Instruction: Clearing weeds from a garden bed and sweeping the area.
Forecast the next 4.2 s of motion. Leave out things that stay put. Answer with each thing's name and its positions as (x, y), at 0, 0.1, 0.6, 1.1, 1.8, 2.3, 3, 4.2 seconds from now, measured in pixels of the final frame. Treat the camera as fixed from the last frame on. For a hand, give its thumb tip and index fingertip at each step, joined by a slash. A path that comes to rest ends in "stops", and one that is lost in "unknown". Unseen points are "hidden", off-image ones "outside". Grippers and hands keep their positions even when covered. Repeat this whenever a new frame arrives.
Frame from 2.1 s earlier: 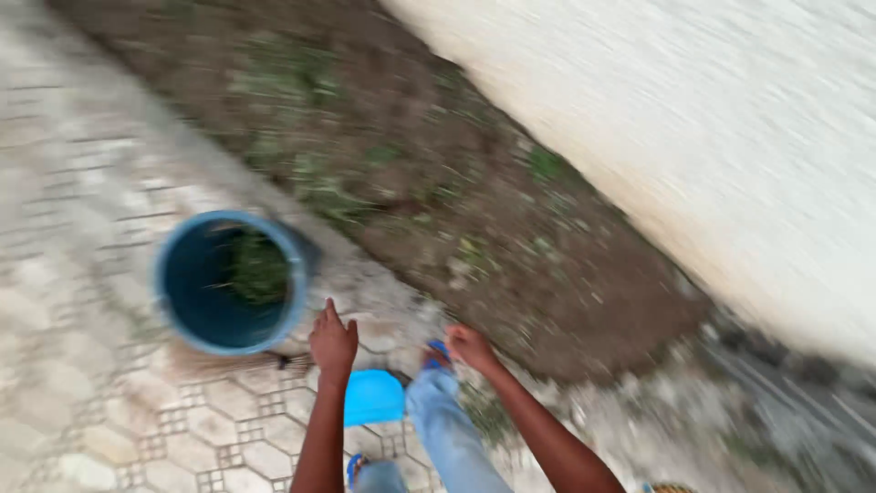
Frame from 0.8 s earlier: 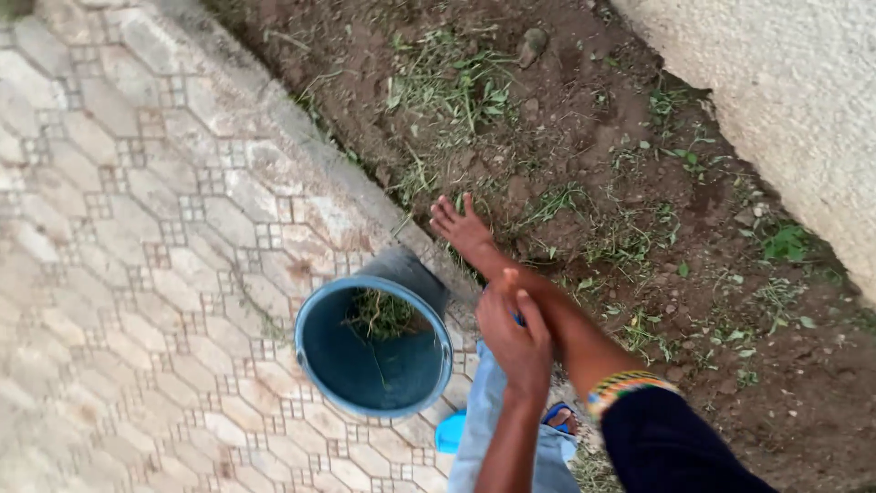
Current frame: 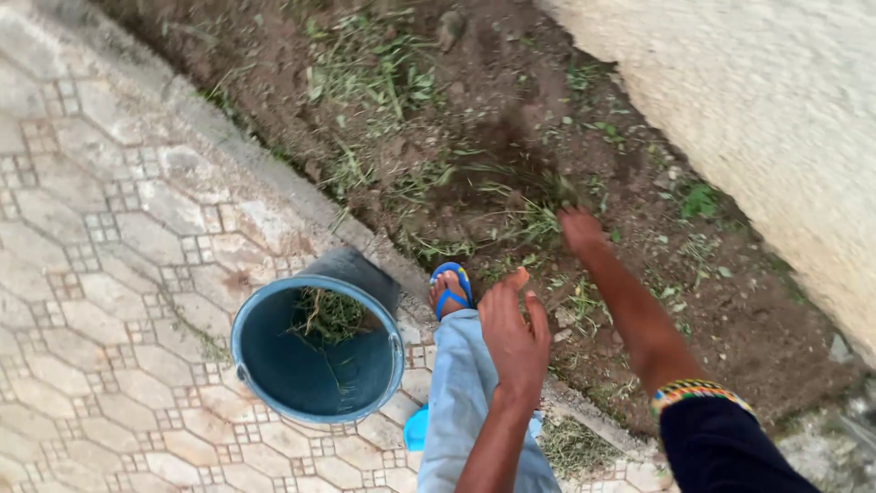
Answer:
large bunch of green weeds: (534, 219) (550, 222) (555, 195) (535, 210) (570, 260) (671, 367) (752, 423) (752, 423)
left hand: (528, 294)/(521, 273) (548, 297)/(542, 274) (560, 285)/(556, 263) (540, 272)/(532, 251) (676, 377)/(673, 353) (716, 450)/(723, 431) (716, 472)/(720, 455) (710, 470)/(722, 455)
right hand: (565, 234)/(561, 215) (584, 249)/(588, 229) (525, 227)/(550, 202) (520, 234)/(513, 217) (564, 303)/(574, 280) (655, 381)/(685, 381) (593, 345)/(604, 352) (605, 378)/(617, 374)

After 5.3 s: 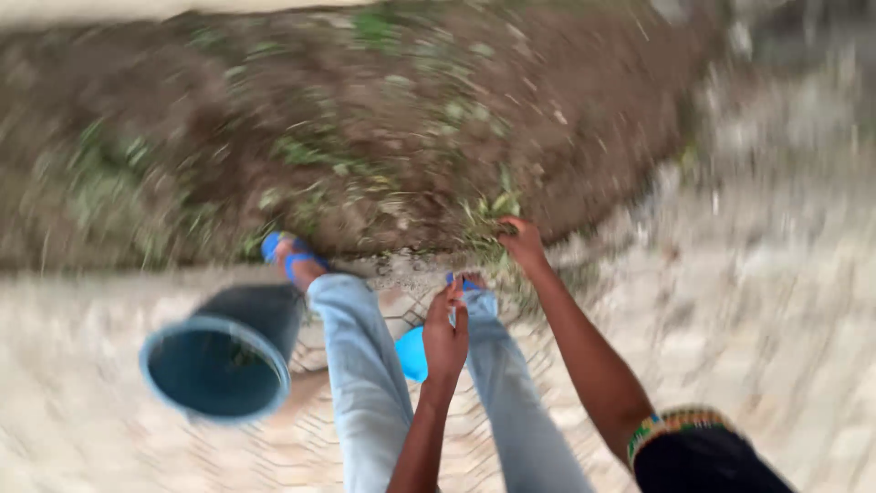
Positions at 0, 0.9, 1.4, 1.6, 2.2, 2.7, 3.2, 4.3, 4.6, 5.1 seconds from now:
straw hand broom: hidden (288, 404) (288, 404) (288, 404) (288, 404) (288, 404) (288, 404) (377, 339) (393, 282) (432, 155)
large bunch of green weeds: (489, 219) (228, 349) (239, 333) (239, 333) (239, 333) (239, 333) (239, 333) (239, 333) (239, 333) hidden
left hand: (460, 303)/(453, 284) outside outside outside (334, 455)/(331, 429) (318, 422)/(318, 406) (364, 393)/(369, 390) (437, 363)/(438, 352) (422, 368)/(424, 363) (393, 314)/(397, 303)
right hand: (499, 237)/(498, 221) outside (327, 415)/(324, 401) (401, 366)/(397, 350) (533, 343)/(526, 336) (448, 337)/(444, 334) (314, 426)/(293, 408) (424, 365)/(433, 333) (430, 328)/(440, 293) (437, 198)/(448, 197)

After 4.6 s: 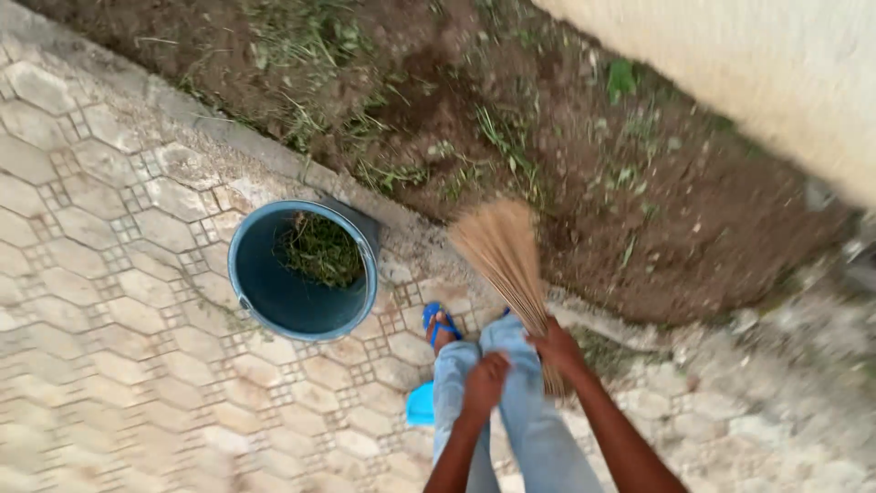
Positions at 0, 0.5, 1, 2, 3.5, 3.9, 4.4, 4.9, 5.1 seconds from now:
straw hand broom: (513, 278) (593, 198) (548, 236) (571, 224) (584, 173) (595, 187) (521, 233) (648, 243) (573, 278)
left hand: (506, 361)/(504, 358) (529, 302)/(531, 296) (564, 249)/(557, 237) (545, 191)/(541, 180) (539, 192)/(541, 189) (536, 200)/(529, 190) (540, 201)/(532, 191) (559, 200)/(554, 190) (563, 196)/(561, 185)
right hand: (521, 332)/(537, 309) (579, 232)/(574, 237) (563, 270)/(557, 272) (564, 265)/(553, 274) (579, 249)/(577, 238) (600, 250)/(605, 251) (551, 295)/(562, 288) (604, 287)/(605, 289) (545, 268)/(541, 270)

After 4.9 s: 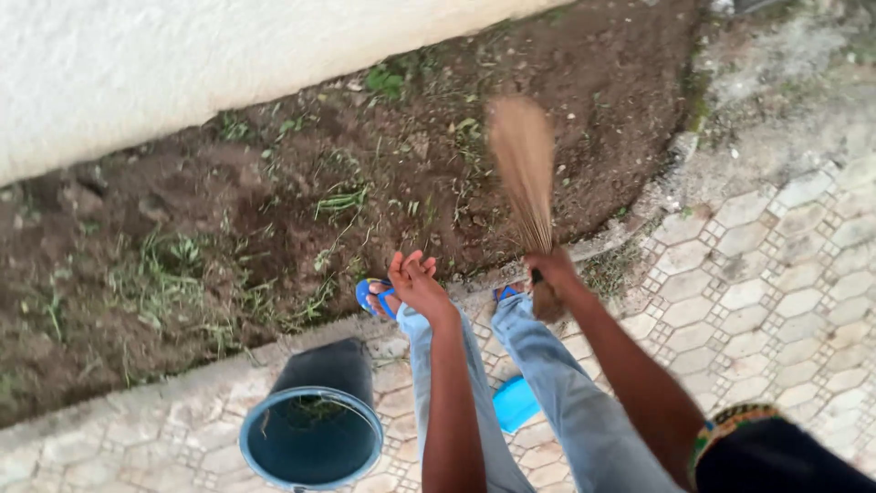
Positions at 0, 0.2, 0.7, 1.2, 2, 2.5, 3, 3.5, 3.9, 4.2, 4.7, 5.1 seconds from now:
straw hand broom: (528, 189) (508, 253) (526, 181) (494, 164) (588, 192) (522, 181) (536, 194) (564, 213) (683, 172) (601, 164) (653, 184) (583, 110)
left hand: (408, 261)/(400, 253) (406, 259)/(399, 250) (416, 250)/(407, 241) (416, 247)/(410, 236) (542, 244)/(532, 227) (501, 233)/(493, 219) (509, 236)/(501, 219) (586, 207)/(585, 177) outside outside outside outside
right hand: (523, 258)/(527, 257) (474, 275)/(474, 277) (508, 252)/(516, 249) (485, 230)/(482, 228) (549, 254)/(542, 259) (527, 254)/(537, 243) (536, 253)/(533, 248) (532, 245)/(531, 250) (634, 221)/(655, 211) (564, 213)/(572, 207) (607, 196)/(592, 200) (549, 164)/(558, 159)

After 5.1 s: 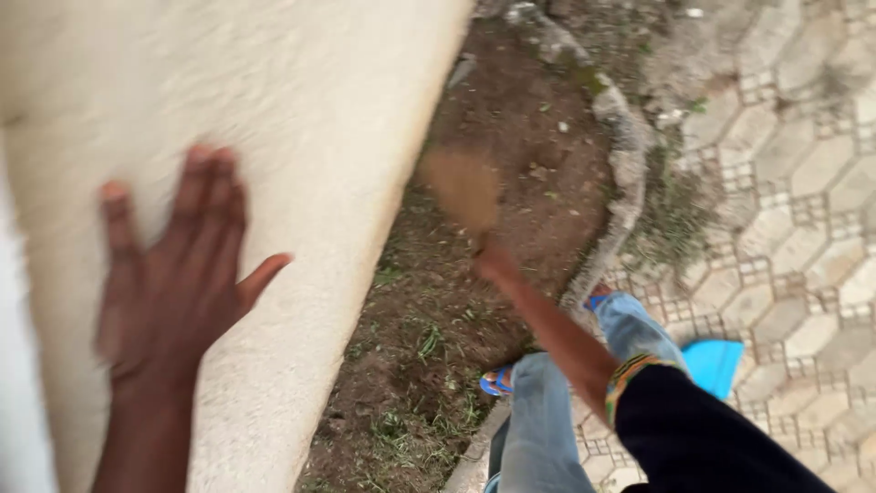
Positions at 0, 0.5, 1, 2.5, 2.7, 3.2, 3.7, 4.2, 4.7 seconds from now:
straw hand broom: (468, 196) (476, 165) (460, 149) (452, 341) (444, 255) (443, 314) (425, 342) (439, 325) (454, 328)
left hand: (279, 271)/(224, 163) (293, 249)/(228, 152) (386, 279)/(369, 263) (429, 394)/(421, 391) (425, 396)/(416, 391) (419, 401)/(408, 399) (415, 413)/(406, 411) (417, 430)/(409, 427) (421, 441)/(415, 438)
right hand: (475, 254)/(486, 233) (480, 215)/(485, 185) (469, 192)/(479, 183) (494, 361)/(484, 340) (480, 299)/(480, 275) (484, 317)/(476, 303) (459, 344)/(458, 330) (469, 348)/(471, 338) (469, 359)/(473, 347)

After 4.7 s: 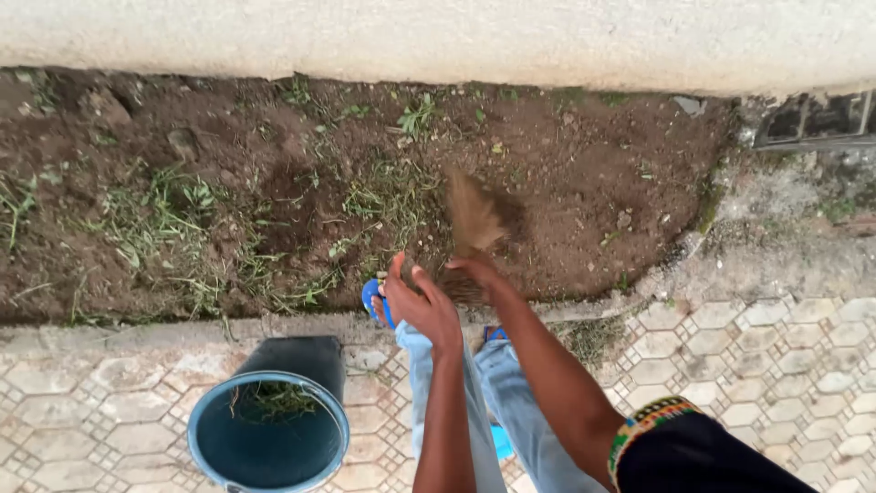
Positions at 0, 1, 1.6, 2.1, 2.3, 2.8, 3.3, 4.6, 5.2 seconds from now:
straw hand broom: (472, 226) (488, 199) (539, 187) (440, 214) (497, 191) (405, 210) (381, 205) (357, 240) (323, 250)
left hand: (412, 268)/(397, 256) (409, 259)/(393, 248) (426, 249)/(412, 238) (469, 242)/(455, 230) (465, 243)/(448, 233) (431, 252)/(416, 258) (449, 270)/(404, 264) (433, 301)/(400, 299) (414, 306)/(386, 307)
right hand: (450, 263)/(451, 258) (481, 273)/(492, 253) (519, 254)/(531, 240) (473, 276)/(470, 245) (490, 276)/(496, 258) (433, 291)/(439, 250) (460, 251)/(465, 225) (451, 246)/(455, 241) (444, 241)/(446, 222)

